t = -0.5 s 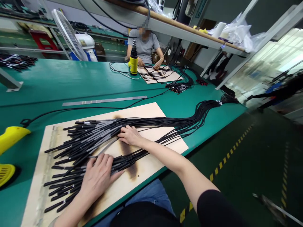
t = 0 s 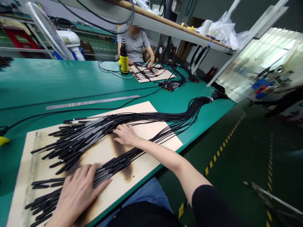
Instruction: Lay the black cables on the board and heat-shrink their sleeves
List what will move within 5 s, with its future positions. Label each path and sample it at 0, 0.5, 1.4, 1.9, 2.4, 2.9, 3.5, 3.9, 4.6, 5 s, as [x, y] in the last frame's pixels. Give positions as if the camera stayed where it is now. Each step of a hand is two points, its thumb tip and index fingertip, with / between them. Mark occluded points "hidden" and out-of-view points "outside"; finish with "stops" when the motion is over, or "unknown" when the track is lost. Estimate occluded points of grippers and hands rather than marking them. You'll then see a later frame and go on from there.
large bundle of black cables: [121, 119] [118, 122] [122, 121] [117, 115] [119, 116] [121, 116] [119, 107] [117, 103] stops
black heat gun power cord: [90, 109] [90, 109] [90, 109] [90, 109] [97, 112] [95, 100] stops
left hand: [107, 177]/[101, 167] [98, 182]/[93, 170] [85, 143]/[88, 130] [88, 124]/[84, 118] [100, 110]/[102, 111] [107, 105]/[102, 99] [93, 117]/[97, 109] [96, 113]/[96, 104] [90, 122]/[86, 111] [79, 197]/[77, 178]
right hand: [114, 139]/[114, 134] [152, 149]/[153, 147] [161, 119]/[157, 114] [155, 112]/[152, 108] [155, 112]/[152, 108] [155, 112]/[152, 108] [150, 106]/[147, 103] [147, 102]/[146, 100] [146, 113]/[145, 106] [150, 144]/[148, 137]

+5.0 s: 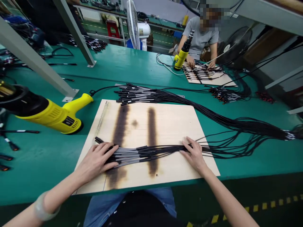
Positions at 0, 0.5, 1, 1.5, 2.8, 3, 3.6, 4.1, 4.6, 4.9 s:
small bundle of black cables: [148, 153] [149, 139] [148, 134] stops
black cable with gray sleeve: hidden hidden hidden [136, 142] [132, 157] [129, 159] [125, 167] [121, 171] [126, 170] [130, 170]
left hand: [117, 161]/[119, 146] [119, 163]/[123, 147] [117, 135]/[121, 129] [114, 139]/[120, 136] [109, 147]/[111, 146] [99, 155]/[104, 154] [85, 169]/[91, 172] [74, 176]/[84, 176] [76, 178]/[93, 174] [74, 180]/[92, 174]
right hand: [181, 150]/[181, 142] [197, 139]/[200, 135] [180, 148]/[182, 146] [155, 150]/[154, 146] [149, 168]/[146, 168] [149, 167]/[145, 166] [144, 171]/[142, 170] [143, 172]/[139, 172] [146, 171]/[142, 171] [153, 172]/[149, 172]

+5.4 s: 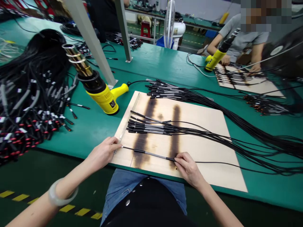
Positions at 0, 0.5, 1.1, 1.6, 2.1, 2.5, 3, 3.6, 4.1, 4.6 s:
black cable with gray sleeve: hidden hidden [156, 132] [154, 138] [152, 145] [153, 147] [153, 148] [157, 149] stops
left hand: [114, 147]/[123, 148] [127, 140]/[133, 139] [144, 128]/[144, 127] [134, 127]/[137, 128] [122, 136]/[125, 140] [118, 137]/[123, 141] [117, 138]/[124, 142] [118, 138]/[124, 142] [138, 130]/[141, 130] [142, 127]/[143, 126]
right hand: [177, 162]/[173, 161] [202, 140]/[202, 134] [180, 145]/[181, 136] [174, 151]/[173, 147] [164, 151]/[162, 150] [168, 153]/[166, 152] [168, 153]/[166, 152] [176, 154]/[173, 154] [190, 140]/[190, 133] [186, 146]/[183, 141]

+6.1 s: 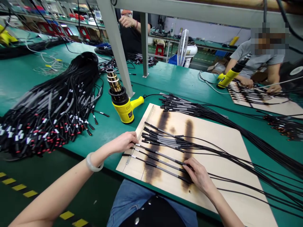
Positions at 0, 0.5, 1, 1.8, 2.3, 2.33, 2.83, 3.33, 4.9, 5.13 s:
small bundle of black cables: [184, 144] [184, 144] [184, 144] [184, 144] [184, 143] [184, 143] [186, 134] stops
black cable with gray sleeve: hidden hidden hidden hidden hidden hidden [168, 138] [170, 143] [171, 147] [170, 147]
right hand: [186, 165]/[184, 165] [187, 165]/[186, 166] [187, 165]/[185, 165] [192, 166]/[190, 168] [194, 155]/[191, 151] [193, 154]/[191, 149] [183, 147]/[184, 146] [187, 152]/[186, 153] [199, 151]/[198, 149] [203, 142]/[200, 138]

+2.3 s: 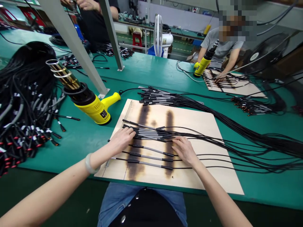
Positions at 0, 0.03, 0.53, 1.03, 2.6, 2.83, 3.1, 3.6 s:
small bundle of black cables: [165, 135] [165, 135] [166, 126] stops
black cable with gray sleeve: hidden hidden [150, 133] [152, 138] [153, 141] stops
left hand: [131, 136]/[133, 136] [131, 134]/[133, 136] [128, 125]/[130, 127] [123, 130]/[127, 133] [119, 130]/[125, 131] [135, 128]/[133, 130] [137, 125]/[138, 121] [138, 124]/[139, 120]
right hand: [174, 145]/[172, 141] [174, 144]/[172, 140] [164, 139]/[165, 138] [167, 143]/[167, 144] [178, 139]/[177, 138] [182, 131]/[179, 127] [183, 133]/[179, 133] [171, 138]/[170, 134]

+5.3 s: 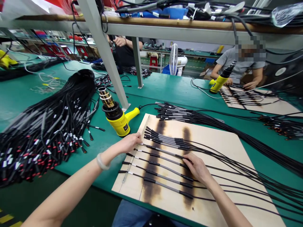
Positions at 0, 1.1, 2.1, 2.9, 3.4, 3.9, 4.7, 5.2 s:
small bundle of black cables: [183, 144] [183, 144] [183, 144] [183, 144] [183, 144] [183, 144] [185, 137] [183, 139]
right hand: [185, 159]/[183, 159] [196, 157]/[194, 154] [192, 152]/[191, 154] [185, 153]/[184, 154] [191, 153]/[190, 156] [196, 151]/[194, 150] [190, 147]/[188, 147] [192, 149]/[189, 150]

